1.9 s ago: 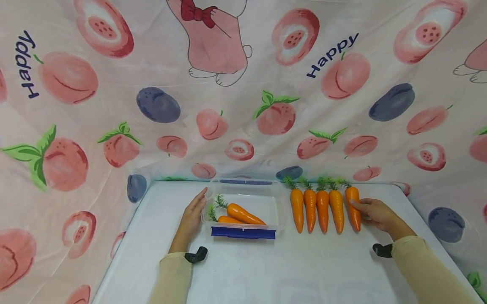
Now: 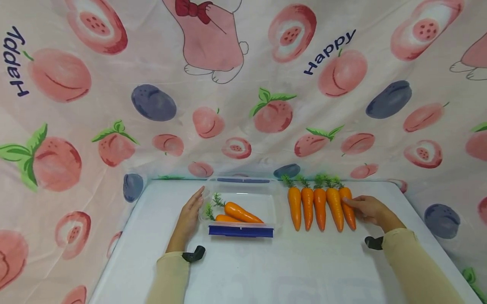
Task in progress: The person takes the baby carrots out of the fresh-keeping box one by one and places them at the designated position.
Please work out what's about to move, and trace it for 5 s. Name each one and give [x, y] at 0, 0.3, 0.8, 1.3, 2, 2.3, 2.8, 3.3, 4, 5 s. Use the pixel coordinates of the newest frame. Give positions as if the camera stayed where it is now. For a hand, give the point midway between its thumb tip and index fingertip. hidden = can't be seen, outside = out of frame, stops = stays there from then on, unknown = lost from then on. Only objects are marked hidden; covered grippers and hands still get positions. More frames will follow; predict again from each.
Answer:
right hand: [349, 200] [352, 200] [348, 192] [325, 185] [287, 181] [272, 180] [257, 183] [245, 191] [233, 200] [231, 207]

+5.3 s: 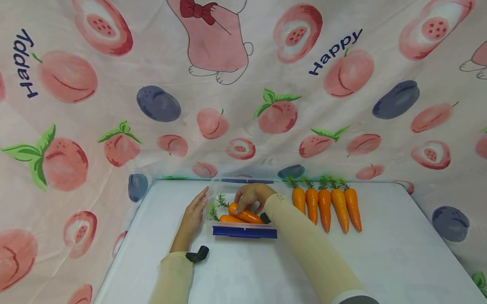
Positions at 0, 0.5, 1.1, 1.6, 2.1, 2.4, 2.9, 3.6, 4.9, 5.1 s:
orange carrot with green top: [245, 215] [245, 214] [244, 210] [246, 204] [256, 200] [268, 199] [289, 200] [317, 212] [343, 229] [343, 230]
right hand: [234, 209] [235, 209] [232, 202] [233, 197] [243, 190] [254, 189] [274, 188] [304, 194] [338, 209] [338, 209]

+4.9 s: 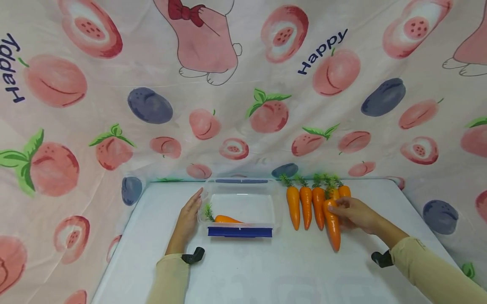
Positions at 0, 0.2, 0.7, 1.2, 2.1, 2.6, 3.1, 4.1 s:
right hand: [331, 206] [331, 206] [331, 209] [332, 210] [317, 201] [294, 192] [264, 190] [226, 207]

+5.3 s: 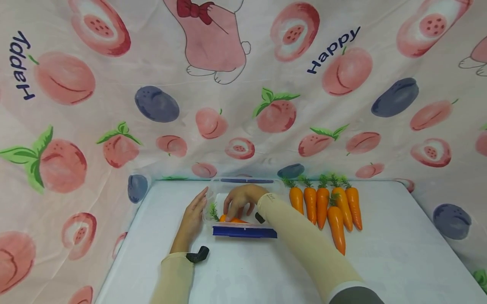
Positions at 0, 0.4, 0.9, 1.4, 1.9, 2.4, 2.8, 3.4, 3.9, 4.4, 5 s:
orange carrot with green top: [234, 220] [234, 221] [236, 221] [240, 218] [243, 209] [252, 200] [263, 195] [290, 190] [305, 188] [317, 191] [335, 194]
right hand: [226, 217] [227, 219] [231, 220] [229, 216] [231, 205] [240, 193] [252, 185] [280, 176] [296, 173] [309, 175] [329, 177]

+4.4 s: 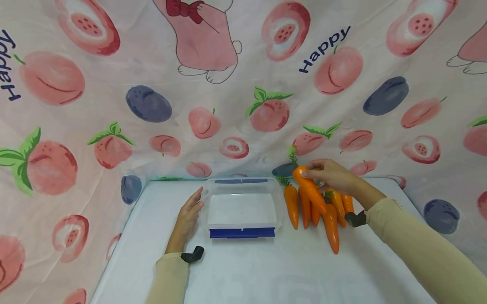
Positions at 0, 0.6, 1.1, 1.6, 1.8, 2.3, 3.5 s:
orange carrot with green top: [310, 189] [329, 192] [343, 197] [357, 200] [361, 200] [361, 201] [359, 206]
right hand: [303, 174] [322, 175] [339, 178] [354, 180] [360, 181] [363, 186] [362, 193]

